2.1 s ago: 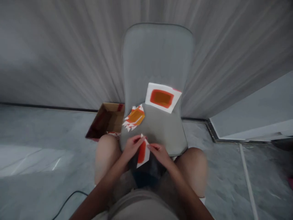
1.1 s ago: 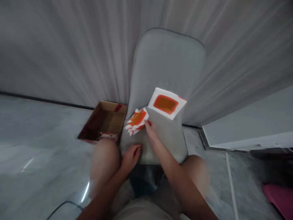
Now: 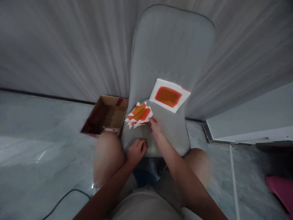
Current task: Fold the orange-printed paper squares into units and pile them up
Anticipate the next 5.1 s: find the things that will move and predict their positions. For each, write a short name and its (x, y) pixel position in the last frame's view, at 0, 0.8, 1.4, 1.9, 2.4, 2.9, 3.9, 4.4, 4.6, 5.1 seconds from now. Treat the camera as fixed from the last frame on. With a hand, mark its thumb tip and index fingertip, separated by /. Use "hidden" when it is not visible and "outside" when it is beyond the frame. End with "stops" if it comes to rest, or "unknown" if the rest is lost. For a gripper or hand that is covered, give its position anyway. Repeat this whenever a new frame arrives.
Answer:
folded orange paper unit: (145, 115) (161, 137) (161, 136) (159, 136) (161, 135) (162, 136) (160, 136) (161, 135) (160, 135) (161, 137)
left hand: (144, 144)/(146, 142) (152, 142)/(153, 133) (157, 149)/(153, 134) (157, 148)/(153, 134) (166, 146)/(163, 133) (158, 147)/(157, 134) (157, 149)/(160, 141) (156, 148)/(160, 138) (156, 148)/(160, 136) (156, 138)/(155, 134)
right hand: (149, 116)/(149, 118) (163, 144)/(161, 139) (167, 139)/(170, 130) (160, 140)/(164, 130) (162, 141)/(164, 130) (166, 140)/(169, 131) (161, 145)/(163, 135) (165, 136)/(167, 126) (164, 135)/(166, 126) (174, 138)/(172, 129)

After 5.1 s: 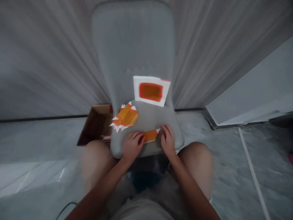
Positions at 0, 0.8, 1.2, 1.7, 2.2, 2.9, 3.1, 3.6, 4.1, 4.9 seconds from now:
folded orange paper unit: (150, 136) (123, 115) stops
orange-printed paper square: (151, 92) (151, 92) (151, 92) (151, 92) (151, 92) (151, 91) (153, 90) (153, 86) (144, 126) (150, 140)
left hand: (144, 137)/(143, 133) (122, 117)/(122, 114) (122, 112)/(122, 110) (129, 124)/(130, 121) (139, 140)/(141, 136) (139, 142)/(141, 137) (140, 142)/(142, 138) (139, 142)/(142, 137) (140, 142)/(139, 140) (138, 140)/(139, 137)
right hand: (163, 133)/(161, 124) (159, 137)/(158, 131) (160, 137)/(158, 131) (159, 136)/(158, 131) (161, 133)/(159, 129) (148, 76)/(156, 78) (149, 77)/(157, 78) (147, 76)/(154, 75) (156, 135)/(151, 134) (165, 140)/(161, 136)

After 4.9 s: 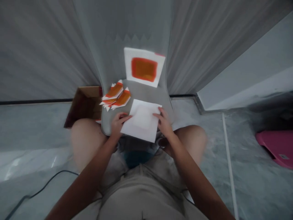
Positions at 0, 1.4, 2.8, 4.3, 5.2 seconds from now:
left hand: (129, 119)/(131, 117) (136, 121)/(139, 115) (128, 118)/(126, 114) (132, 125)/(134, 118) (132, 125)/(134, 117)
right hand: (157, 119)/(153, 116) (155, 120)/(155, 113) (149, 124)/(148, 117) (146, 124)/(147, 117) (146, 124)/(147, 117)

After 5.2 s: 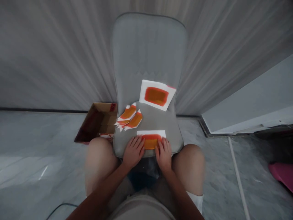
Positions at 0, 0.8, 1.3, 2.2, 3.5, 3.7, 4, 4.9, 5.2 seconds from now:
left hand: (143, 147)/(146, 138) (142, 147)/(145, 136) (143, 147)/(144, 136) (140, 147)/(143, 136) (145, 157)/(146, 144) (141, 157)/(145, 150) (141, 153)/(145, 151) (143, 142)/(147, 139) (148, 149)/(153, 142)
right hand: (157, 147)/(158, 139) (156, 147)/(158, 138) (155, 149)/(162, 137) (158, 150)/(165, 139) (156, 155)/(160, 142) (162, 156)/(159, 149) (166, 154)/(163, 152) (165, 139)/(164, 136) (164, 138)/(165, 134)

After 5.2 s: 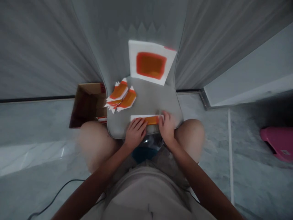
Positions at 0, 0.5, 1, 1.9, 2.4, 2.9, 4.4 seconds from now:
left hand: (145, 129)/(149, 121) (145, 127)/(148, 118) (146, 127)/(146, 115) (144, 123)/(140, 112) (144, 123)/(140, 112) (154, 137)/(157, 126) (135, 134)/(124, 123)
right hand: (161, 116)/(161, 112) (153, 123)/(154, 114) (153, 123)/(154, 113) (151, 125)/(157, 114) (148, 131)/(151, 120) (155, 132)/(157, 121) (153, 119)/(153, 117)

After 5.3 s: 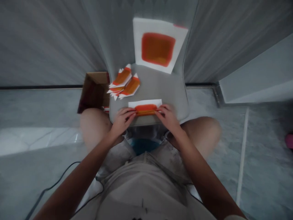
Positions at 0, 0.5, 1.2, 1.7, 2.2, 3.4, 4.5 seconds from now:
left hand: (134, 114)/(137, 111) (138, 120)/(145, 114) (138, 123)/(144, 115) (138, 125)/(140, 114) (137, 125)/(140, 115) (166, 128)/(168, 115) (134, 125)/(132, 113)
right hand: (155, 111)/(154, 109) (156, 110)/(153, 106) (152, 120)/(153, 110) (151, 122)/(154, 109) (134, 127)/(137, 113) (159, 123)/(158, 110) (151, 124)/(160, 110)

